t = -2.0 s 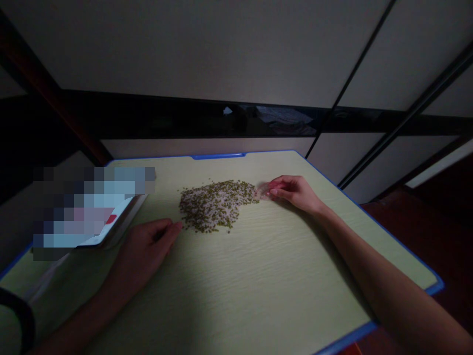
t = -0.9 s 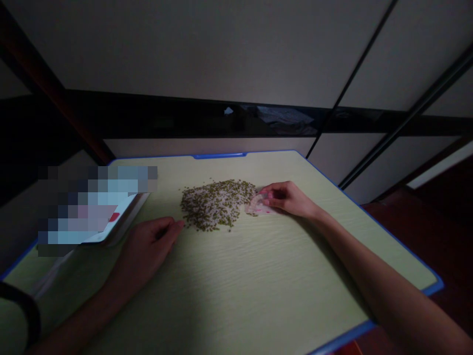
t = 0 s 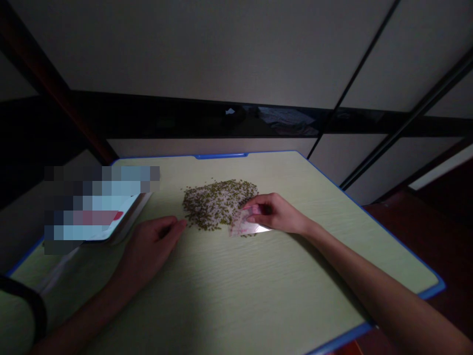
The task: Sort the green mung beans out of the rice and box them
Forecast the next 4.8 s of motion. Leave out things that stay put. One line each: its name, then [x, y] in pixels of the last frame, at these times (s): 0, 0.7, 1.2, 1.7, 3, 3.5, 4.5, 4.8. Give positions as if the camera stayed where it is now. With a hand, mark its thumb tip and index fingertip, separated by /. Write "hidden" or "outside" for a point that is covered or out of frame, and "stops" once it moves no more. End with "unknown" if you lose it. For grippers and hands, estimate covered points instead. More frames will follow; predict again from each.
clear pink plastic protractor: [248, 223] [242, 213] [270, 217] [269, 227] [265, 227] [261, 229] [256, 227] [257, 229]
small bunch of green mung beans: [248, 235] [251, 251] stops
right hand: [247, 221]/[242, 214] [246, 213]/[240, 205] [272, 216]/[267, 209] [272, 224]/[265, 216] [269, 224]/[262, 218] [266, 226]/[259, 220] [260, 225]/[252, 218] [261, 227]/[253, 220]

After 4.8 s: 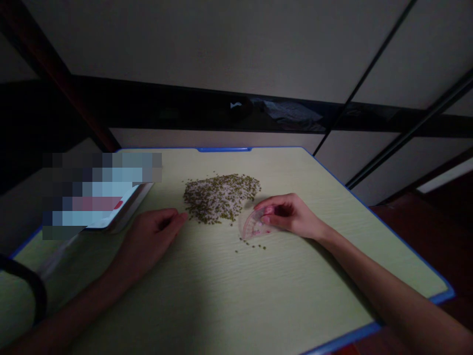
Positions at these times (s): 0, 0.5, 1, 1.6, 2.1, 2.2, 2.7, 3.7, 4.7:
clear pink plastic protractor: [257, 225] [256, 227] [254, 224] [256, 230] [253, 227] [252, 227] [254, 234] [253, 250] [219, 310]
small bunch of green mung beans: [251, 246] [251, 246] [251, 246] [251, 246] [251, 246] [251, 246] [251, 256] [249, 264] [244, 308]
right hand: [261, 223]/[254, 216] [261, 224]/[254, 217] [258, 224]/[251, 215] [261, 228]/[253, 219] [258, 226]/[250, 217] [257, 226]/[249, 217] [260, 229]/[252, 222] [262, 251]/[261, 242] [223, 304]/[208, 293]

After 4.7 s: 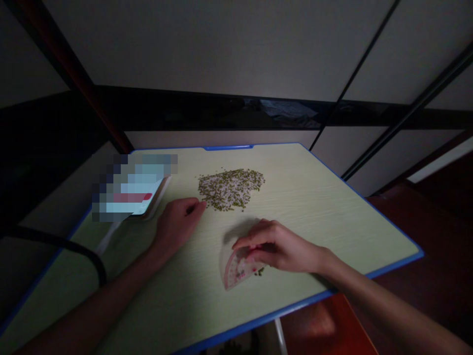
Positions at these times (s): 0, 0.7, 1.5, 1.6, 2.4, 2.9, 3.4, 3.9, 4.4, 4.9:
clear pink plastic protractor: [242, 268] [291, 248] [233, 254] [235, 267] [232, 310] [231, 314] [253, 277] [262, 192] [249, 209] [270, 235]
small bunch of green mung beans: [259, 271] [266, 275] [266, 275] [238, 295] [237, 326] [236, 336] hidden hidden hidden hidden
small bunch of white rice grains: hidden hidden hidden hidden hidden hidden hidden hidden [251, 215] [278, 241]
right hand: [245, 263]/[231, 258] [295, 245]/[300, 246] [242, 258]/[237, 248] [242, 264]/[233, 250] [237, 302]/[224, 286] [237, 307]/[223, 291] [261, 268]/[250, 255] [265, 191]/[258, 186] [252, 205]/[243, 202] [269, 231]/[258, 231]

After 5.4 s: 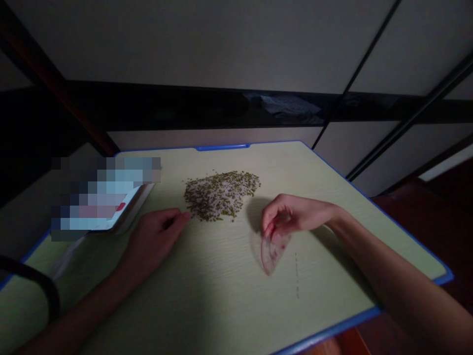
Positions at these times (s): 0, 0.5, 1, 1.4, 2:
clear pink plastic protractor: [274, 250] [290, 241] [302, 275] [283, 283] [294, 286]
small bunch of white rice grains: [297, 276] [297, 277] [304, 290] [306, 290] [312, 296]
right hand: [273, 247]/[270, 242] [285, 243]/[297, 230] [297, 279]/[303, 254] [279, 277]/[268, 280] [295, 286]/[279, 281]

